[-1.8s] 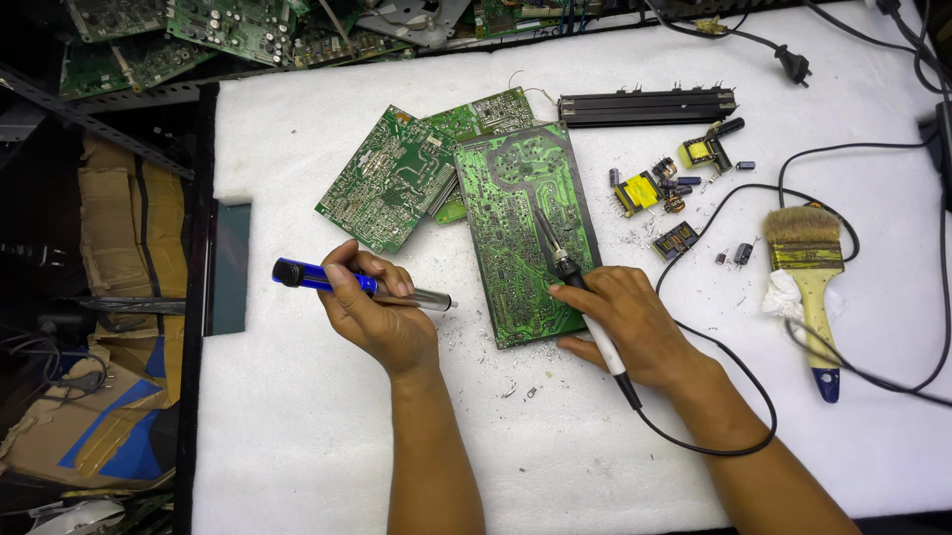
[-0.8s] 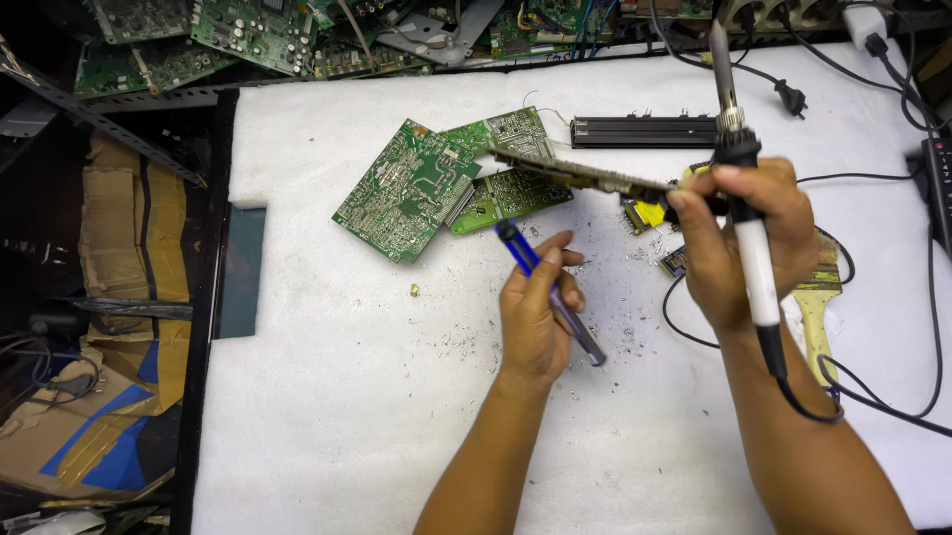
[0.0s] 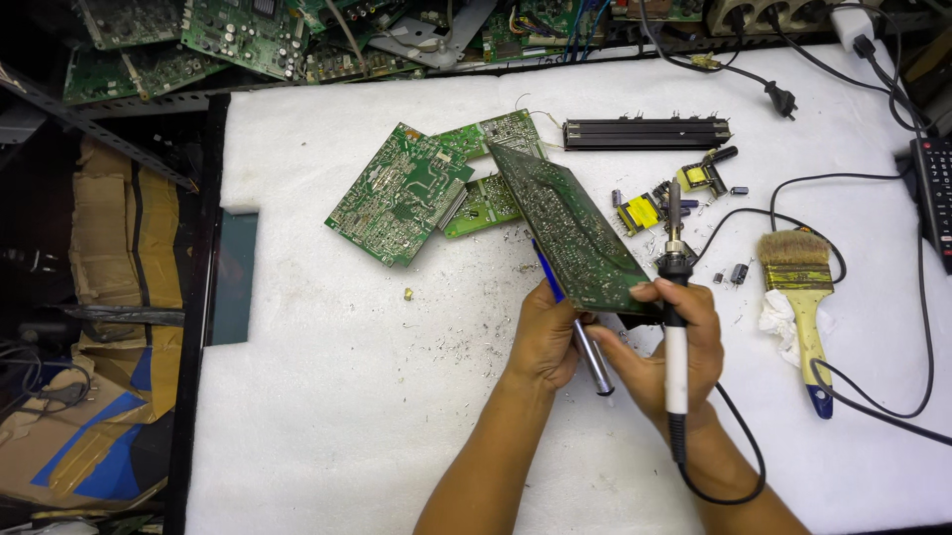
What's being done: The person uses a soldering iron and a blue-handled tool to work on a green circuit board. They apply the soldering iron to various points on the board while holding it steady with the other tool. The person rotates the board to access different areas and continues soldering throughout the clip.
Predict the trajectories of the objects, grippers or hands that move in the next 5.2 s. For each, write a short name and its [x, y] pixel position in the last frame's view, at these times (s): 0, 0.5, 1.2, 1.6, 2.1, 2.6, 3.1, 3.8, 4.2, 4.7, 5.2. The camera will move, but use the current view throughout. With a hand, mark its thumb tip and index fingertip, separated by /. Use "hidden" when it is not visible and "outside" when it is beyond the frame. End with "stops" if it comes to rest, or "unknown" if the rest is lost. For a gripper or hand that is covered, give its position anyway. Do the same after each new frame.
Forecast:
large green circuit board with black stripe: [570, 235] [586, 234] [555, 214] [556, 200] [538, 209] [533, 215] [537, 218] [530, 231] [547, 236] stops
white and black soldering iron: [675, 320] [681, 326] [671, 314] [698, 258] [679, 258] [662, 282] [659, 290] [690, 281] [679, 266] stops
blue and silver desoldering pump: [574, 320] [582, 329] [533, 312] [480, 301] [509, 262] [506, 274] [500, 279] [478, 298] [495, 301] stops
left hand: [604, 280]/[591, 281] [612, 292]/[599, 291] [562, 284]/[554, 285] [537, 260]/[429, 237] [551, 240]/[431, 196] [548, 242]/[430, 200] [555, 251]/[435, 203] [532, 264]/[446, 204] [541, 274]/[468, 202] stops
right hand: [598, 324]/[662, 287] [618, 323]/[665, 299] [611, 308]/[666, 277] [615, 246]/[674, 220] [595, 265]/[653, 217] [591, 283]/[637, 244] [581, 293]/[629, 257] [672, 269]/[653, 233] [685, 253]/[642, 244] [683, 241]/[638, 248] [681, 241]/[639, 248]

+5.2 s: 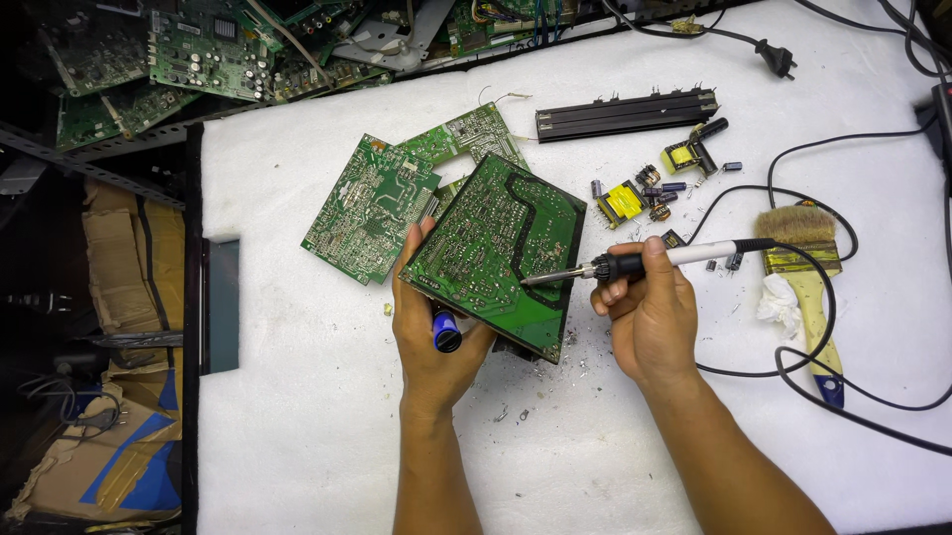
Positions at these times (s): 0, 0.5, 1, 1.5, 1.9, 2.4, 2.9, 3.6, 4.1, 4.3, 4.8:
large green circuit board with black stripe: [498, 253] [504, 231] [495, 227] [491, 230] [488, 234] [494, 239] [496, 237] [481, 228] [491, 239] stops
white and black soldering iron: [654, 260] [671, 249] [664, 235] [659, 207] [664, 201] [667, 212] [677, 220] [671, 208] [680, 233] [691, 244] [690, 257]
blue and silver desoldering pump: [445, 328] [464, 298] [459, 292] [457, 291] [454, 295] [459, 303] [461, 299] [446, 288] [455, 309] [452, 317] [460, 324]
left hand: [500, 298]/[407, 229] [522, 266]/[398, 223] [515, 257]/[399, 223] [507, 260]/[398, 223] [505, 264]/[383, 220] [509, 273]/[392, 221] [512, 270]/[395, 220] [502, 262]/[372, 226] [503, 275]/[402, 231] [498, 284]/[402, 234] [505, 286]/[410, 234]
right hand: [654, 239]/[611, 249] [693, 230]/[639, 229] [689, 217]/[636, 217] [667, 185]/[618, 198] [657, 176]/[615, 195] [658, 191]/[619, 208] [664, 200]/[626, 213] [654, 185]/[621, 208] [660, 211]/[630, 225] [665, 224]/[634, 236] [663, 237]/[633, 244]

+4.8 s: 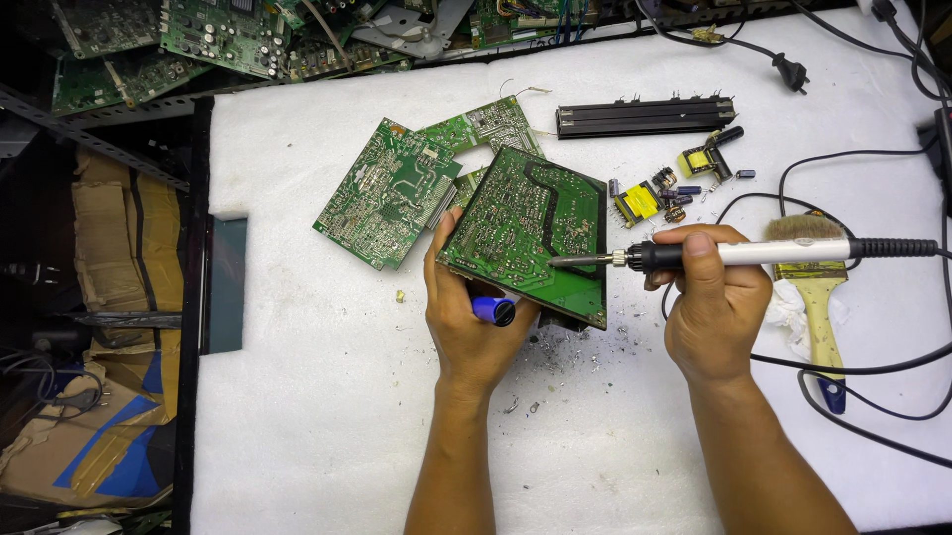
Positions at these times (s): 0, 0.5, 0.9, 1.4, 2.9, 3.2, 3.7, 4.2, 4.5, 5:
large green circuit board with black stripe: [531, 232] [530, 234] [533, 234] [536, 231] [544, 235] stops
blue and silver desoldering pump: [491, 309] [496, 307] [497, 314] [499, 313] [516, 326] [517, 327] [519, 328] [521, 328] [524, 329] [516, 324]
left hand: [537, 274]/[447, 216] [552, 278]/[445, 211] [547, 282]/[456, 216] [546, 283]/[459, 218] [541, 301]/[478, 238] stops
right hand: [697, 233]/[664, 239] [710, 232]/[672, 238] [702, 239]/[664, 248] [700, 243]/[662, 252] [676, 248]/[658, 259] [674, 249]/[656, 259] [669, 251]/[655, 259] [696, 250]/[670, 257] [693, 251]/[664, 259] [689, 250]/[660, 258]

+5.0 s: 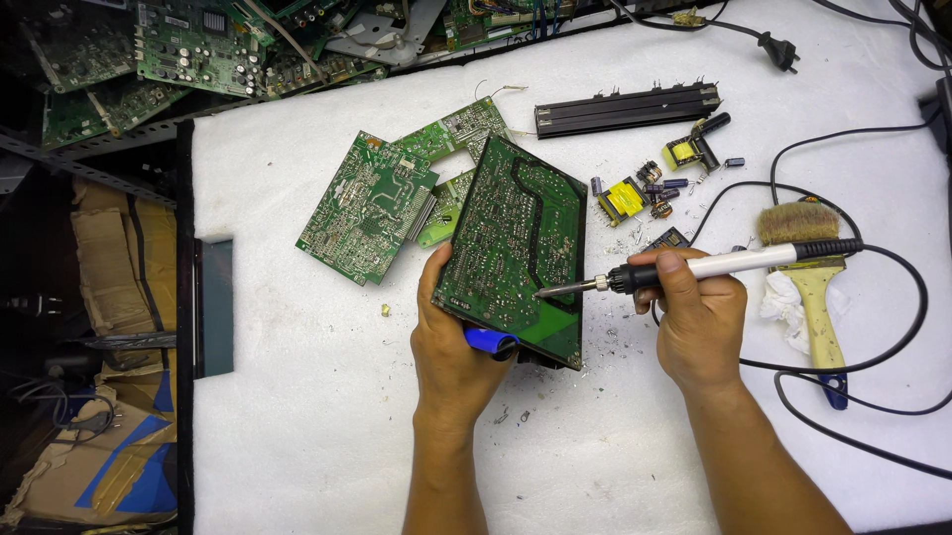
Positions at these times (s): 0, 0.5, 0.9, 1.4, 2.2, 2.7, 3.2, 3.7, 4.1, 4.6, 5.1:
large green circuit board with black stripe: [515, 247] [519, 248] [517, 247] [510, 244] [525, 279] [512, 248] [522, 245] [519, 253] [500, 254] [503, 250] [514, 254]
white and black soldering iron: [695, 269] [692, 264] [680, 264] [676, 266] [696, 305] [635, 316] [650, 317] [662, 268] [656, 235] [641, 246] [646, 250]
blue and silver desoldering pump: [486, 340] [486, 338] [484, 336] [479, 329] [428, 326] [444, 318] [444, 334] [445, 326] [442, 323] [441, 330] [446, 332]
left hand: [519, 312]/[441, 250] [520, 305]/[440, 250] [521, 303]/[436, 243] [513, 301]/[423, 248] [498, 318]/[419, 237] [476, 289]/[457, 248] [488, 337]/[482, 276] [521, 336]/[475, 268] [493, 293]/[466, 296] [510, 312]/[474, 287] [522, 336]/[476, 264]
right hand: [665, 252]/[637, 261] [672, 246]/[638, 251] [657, 247]/[626, 252] [654, 250]/[625, 249] [642, 275]/[678, 243] [591, 294]/[603, 269] [615, 300]/[623, 269] [656, 261]/[620, 240] [632, 220]/[603, 206] [626, 236]/[603, 224] [632, 237]/[615, 231]

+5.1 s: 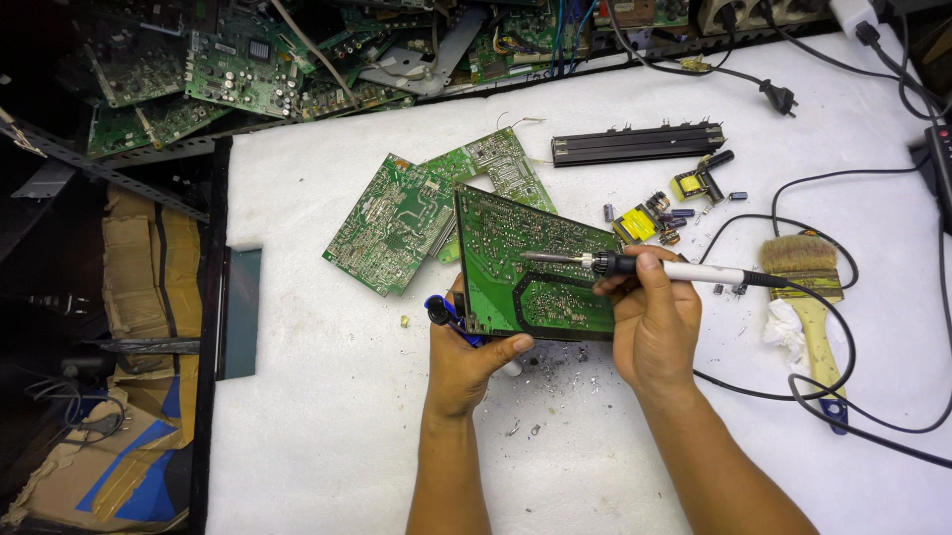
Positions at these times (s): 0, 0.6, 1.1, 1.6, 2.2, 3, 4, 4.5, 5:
white and black soldering iron: [657, 269] [657, 269] [649, 270] [647, 273] [648, 277] [648, 279] [639, 280] stops
right hand: [645, 256]/[629, 250] [657, 256]/[631, 256] [647, 259]/[622, 258] [641, 259]/[625, 264] [648, 262]/[629, 270] [649, 265]/[630, 271] [631, 267]/[618, 271] stops

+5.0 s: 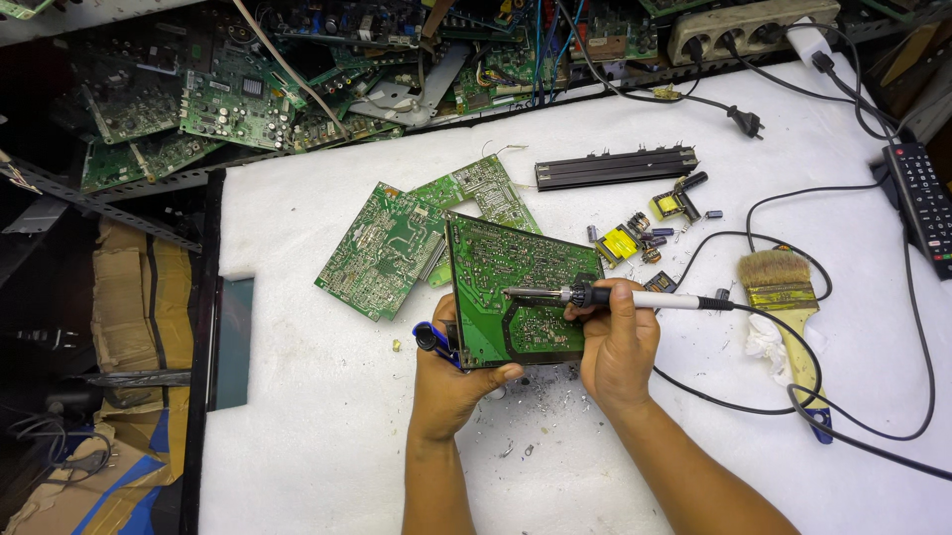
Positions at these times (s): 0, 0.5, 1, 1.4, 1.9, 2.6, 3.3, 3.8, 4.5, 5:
left hand: [518, 363]/[481, 292] [532, 377]/[490, 312] [533, 373]/[491, 309] [531, 370]/[490, 309] [523, 362]/[484, 306] [530, 372]/[484, 307] [526, 370]/[486, 307] [539, 377]/[505, 316] [526, 365]/[483, 305] [530, 367]/[486, 305]

